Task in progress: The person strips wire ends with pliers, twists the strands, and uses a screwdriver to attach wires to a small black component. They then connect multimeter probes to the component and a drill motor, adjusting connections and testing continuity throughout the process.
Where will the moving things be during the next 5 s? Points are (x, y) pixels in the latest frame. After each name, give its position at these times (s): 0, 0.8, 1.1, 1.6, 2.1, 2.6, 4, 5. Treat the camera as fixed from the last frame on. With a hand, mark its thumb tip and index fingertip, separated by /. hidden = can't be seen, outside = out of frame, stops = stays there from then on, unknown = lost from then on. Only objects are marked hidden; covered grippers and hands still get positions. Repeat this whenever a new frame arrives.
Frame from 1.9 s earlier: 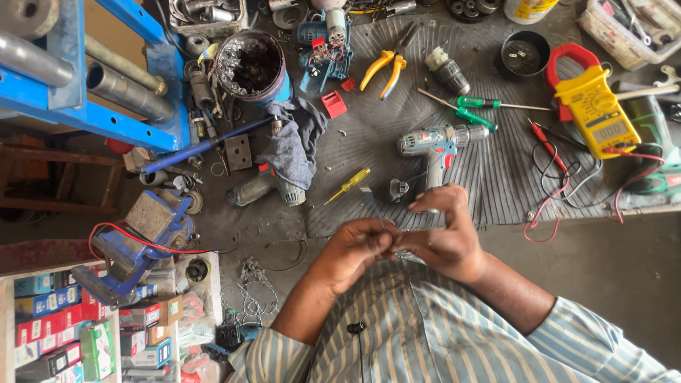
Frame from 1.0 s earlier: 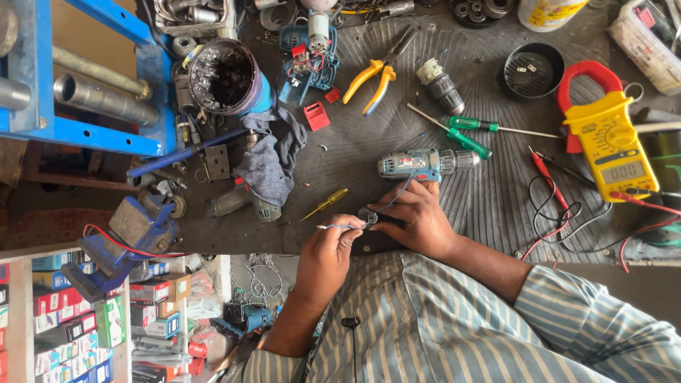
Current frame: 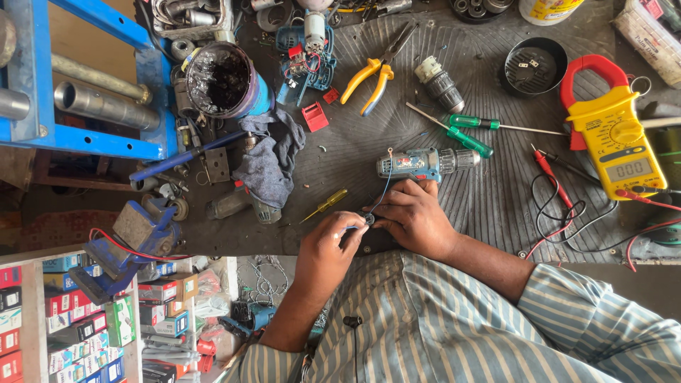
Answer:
small black component with wires: (368, 218) (368, 215) (368, 217) (367, 217) (367, 219) (355, 221) (361, 229) (349, 221)
yellow tester screwdriver: (325, 205) (325, 205) (325, 205) (325, 205) (325, 205) (325, 205) (325, 205) (323, 222)
left hand: (364, 227)/(359, 222) (368, 225)/(362, 204) (364, 226)/(357, 203) (366, 226)/(360, 196) (365, 223)/(349, 190) (363, 236)/(337, 204) (380, 246)/(359, 218) (337, 225)/(311, 204)

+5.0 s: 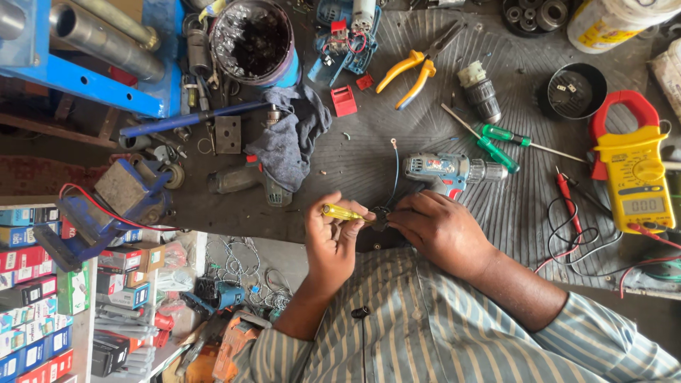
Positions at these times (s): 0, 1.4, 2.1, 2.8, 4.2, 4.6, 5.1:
yellow tester screwdriver: (345, 214) (345, 219) (343, 220) (352, 232) (352, 229) (358, 230) (381, 240)
left hand: (360, 220)/(337, 194) (361, 220)/(340, 205) (359, 222)/(337, 209) (369, 227)/(348, 220) (369, 228)/(359, 221) (375, 228)/(365, 220) (396, 230)/(388, 226)

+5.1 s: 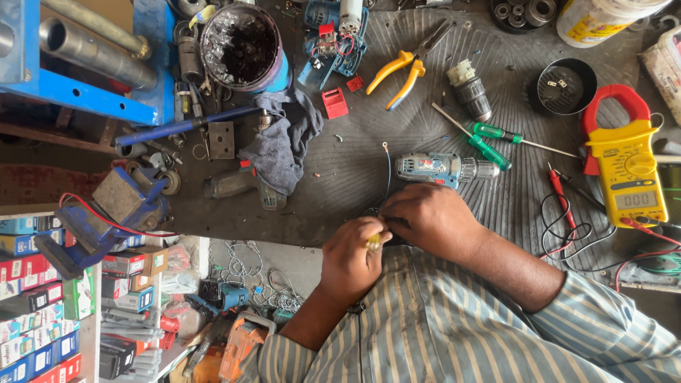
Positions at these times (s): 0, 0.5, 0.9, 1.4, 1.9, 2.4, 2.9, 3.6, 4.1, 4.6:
yellow tester screwdriver: (373, 242) (321, 240) (323, 181) (336, 188) (336, 188) (336, 188) (332, 208) (338, 249) stops
blue-grey cordless drill with chuck: (441, 170) (441, 170) (441, 170) (441, 170) (444, 174) (462, 161) stops
left hand: (388, 231)/(379, 228) (329, 234)/(328, 225) (324, 203)/(318, 182) (379, 240)/(375, 212) (373, 241)/(367, 214) (348, 218)/(345, 207) (337, 211)/(335, 202) (359, 248)/(347, 235) (365, 249)/(347, 234) (366, 252)/(350, 239)
right hand: (388, 227)/(387, 215) (387, 235)/(383, 226) (435, 222)/(435, 206) (406, 234)/(441, 200) (416, 233)/(440, 197) (434, 238)/(442, 215) (360, 235)/(376, 207) (362, 240)/(377, 209) (357, 239)/(374, 207) (357, 237)/(373, 205)

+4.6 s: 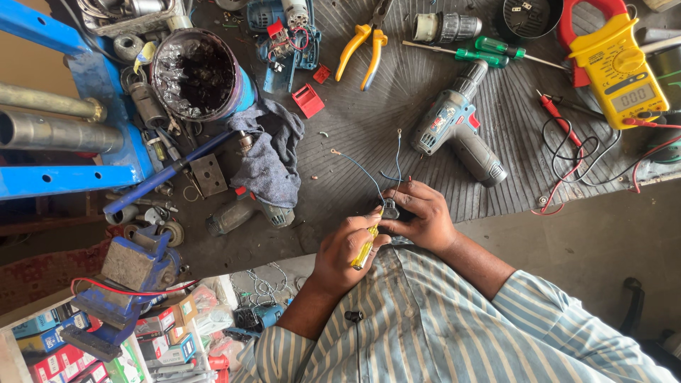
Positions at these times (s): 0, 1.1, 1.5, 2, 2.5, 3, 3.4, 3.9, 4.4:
small black component with wires: (389, 210) (389, 209) (392, 187) (397, 179) (419, 199) (427, 199) stops
yellow tester screwdriver: (366, 247) (354, 240) (343, 193) (341, 199) stops
red multimeter probe: (553, 111) (553, 111) (553, 111) (553, 111) (553, 111) (553, 111) (552, 107) (507, 238) (339, 217)
black multimeter probe: (578, 107) (578, 107) (578, 107) (578, 107) (578, 107) hidden hidden hidden (528, 175)
left hand: (390, 238)/(371, 231) (367, 227)/(356, 222) (345, 204)/(341, 187) (405, 195)/(382, 164) (420, 206)/(413, 182) (430, 219)/(416, 180) (378, 237)/(367, 216) (509, 267)/(494, 221) (359, 228)/(334, 197)
right hand: (375, 225)/(381, 189) (376, 224)/(383, 191) (382, 202)/(384, 169) (397, 196)/(389, 158) (538, 216)/(535, 202) (567, 109)/(571, 91) (561, 117)/(556, 102) (519, 245)/(531, 224) (515, 189)/(539, 159)

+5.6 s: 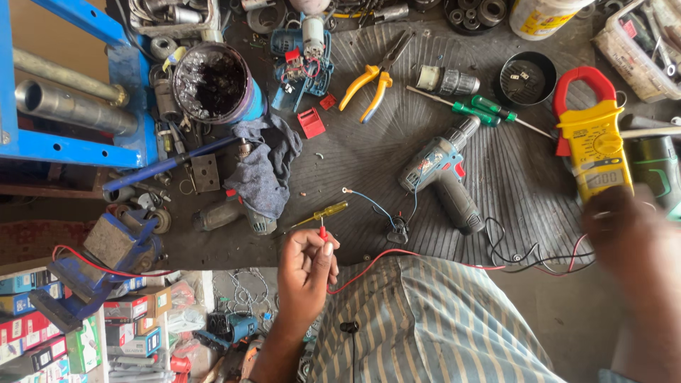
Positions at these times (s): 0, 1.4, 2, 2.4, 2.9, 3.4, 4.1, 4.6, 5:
red multimeter probe: (323, 233) (367, 239) hidden hidden hidden hidden hidden hidden hidden
black multimeter probe: hidden (426, 219) (466, 185) (470, 181) (461, 175) (452, 169) (462, 185) (461, 191) (460, 194)
left hand: (333, 248)/(327, 237) (390, 246)/(382, 219) (339, 197)/(351, 199) (345, 192)/(346, 205) (350, 202)/(351, 210) (352, 201)/(353, 211) (350, 207)/(350, 212) stops
right hand: (577, 214)/(587, 214) (408, 255)/(410, 214) (476, 183)/(459, 195) (468, 186)/(465, 176) (445, 169)/(450, 169) (427, 165)/(441, 170) (428, 186)/(439, 184) (427, 193)/(435, 191) (427, 196)/(434, 196)

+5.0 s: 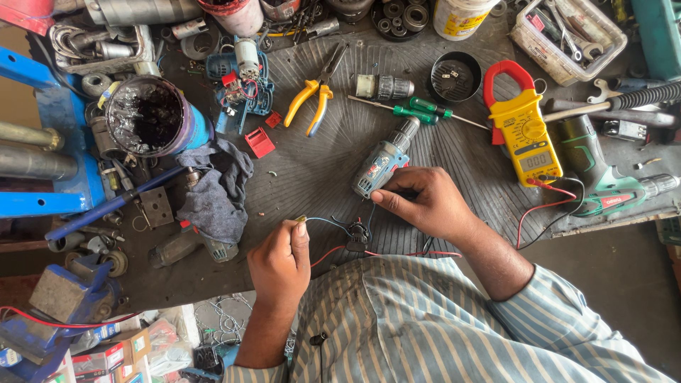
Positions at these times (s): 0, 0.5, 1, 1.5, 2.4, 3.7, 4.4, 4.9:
black multimeter probe: (404, 194) (404, 198) (406, 211) (405, 222) (382, 257) (390, 267) stops
left hand: (301, 223)/(302, 229) (303, 228)/(300, 241) (310, 243)/(316, 254) (315, 245)/(327, 223) (375, 267)/(365, 253) (374, 276)/(365, 260) stops
right hand: (374, 200)/(383, 198) (376, 206)/(383, 203) (383, 221)/(394, 220) (381, 234)/(374, 226) (382, 257)/(381, 253) (533, 138)/(540, 129) (534, 133)/(538, 126) (540, 129)/(541, 121)

